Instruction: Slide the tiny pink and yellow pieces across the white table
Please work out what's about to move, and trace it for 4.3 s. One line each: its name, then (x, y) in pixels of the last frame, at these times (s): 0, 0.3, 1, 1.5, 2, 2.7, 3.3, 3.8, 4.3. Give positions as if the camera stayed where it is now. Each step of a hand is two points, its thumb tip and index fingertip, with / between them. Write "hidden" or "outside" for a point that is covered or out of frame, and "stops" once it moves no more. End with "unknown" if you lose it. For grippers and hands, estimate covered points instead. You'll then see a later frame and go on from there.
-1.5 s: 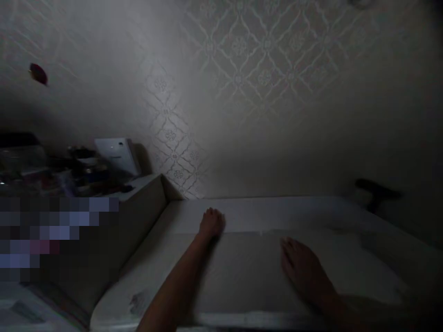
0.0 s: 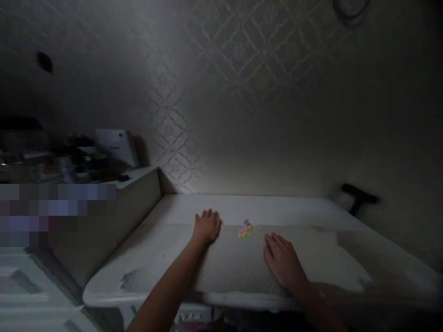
right hand: (268, 247)/(264, 238) (260, 248)/(253, 235) (257, 243)/(252, 231) (282, 220)/(280, 217) (287, 212)/(280, 209) (256, 233)/(246, 229) (259, 246)/(247, 234) (260, 245)/(251, 240) (283, 221)/(284, 227)

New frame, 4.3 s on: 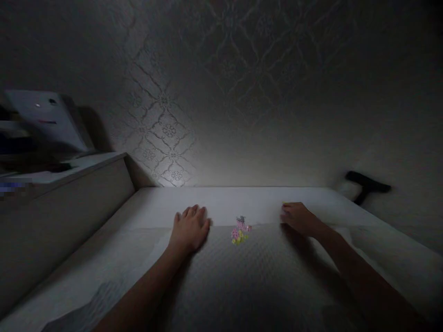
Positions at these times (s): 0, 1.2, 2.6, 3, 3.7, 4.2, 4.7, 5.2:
tiny yellow pieces: (240, 238) (240, 238) (240, 238) (240, 238) (240, 238) (240, 238) (238, 237) (285, 219)
right hand: (283, 215)/(284, 222) (250, 249)/(237, 246) unknown

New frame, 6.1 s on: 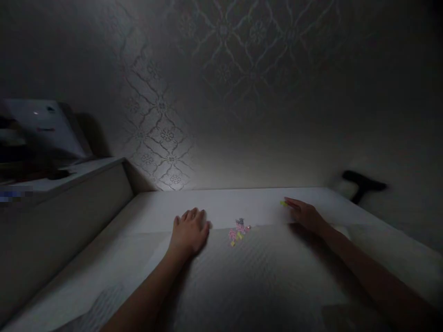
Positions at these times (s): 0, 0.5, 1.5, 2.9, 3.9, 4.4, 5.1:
right hand: (293, 209)/(281, 201) (292, 212)/(281, 200) (243, 258)/(230, 236) (283, 220)/(278, 210) (248, 273)/(238, 248) (261, 264)/(253, 245) (298, 216)/(294, 212)

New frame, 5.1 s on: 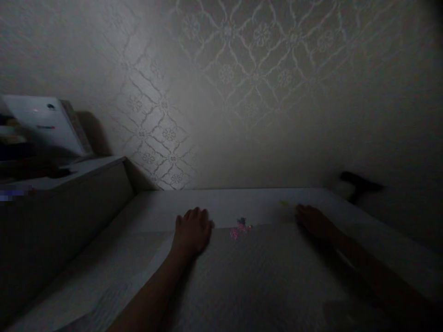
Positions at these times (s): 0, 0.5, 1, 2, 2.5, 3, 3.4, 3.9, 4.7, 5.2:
tiny gray pieces: (242, 221) (242, 221) (242, 221) (242, 221) (242, 221) (242, 221) (242, 221) (242, 221) (241, 221) (281, 212)
right hand: (297, 216)/(293, 212) (294, 213)/(285, 207) (278, 229)/(268, 222) (293, 217)/(289, 214) (253, 230)/(244, 221) (269, 222)/(264, 223) (294, 220)/(286, 217) (265, 229)/(253, 218) (243, 228)/(239, 223) (282, 223)/(278, 223)

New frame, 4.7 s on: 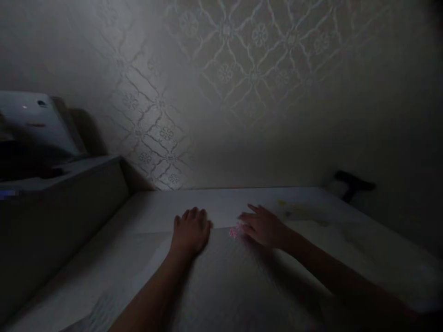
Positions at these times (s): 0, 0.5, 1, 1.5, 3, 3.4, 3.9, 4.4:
tiny pink pieces: (235, 231) (235, 231) (235, 231) (235, 231) (298, 216) (302, 215) stops
tiny gray pieces: (239, 220) (279, 211) (283, 212) stops
right hand: (242, 227)/(238, 222) (279, 222)/(276, 221) (287, 229)/(282, 220) (278, 228)/(270, 220) (297, 224)/(292, 219) (251, 244)/(242, 232) (280, 236)/(273, 226) (279, 239)/(270, 233)

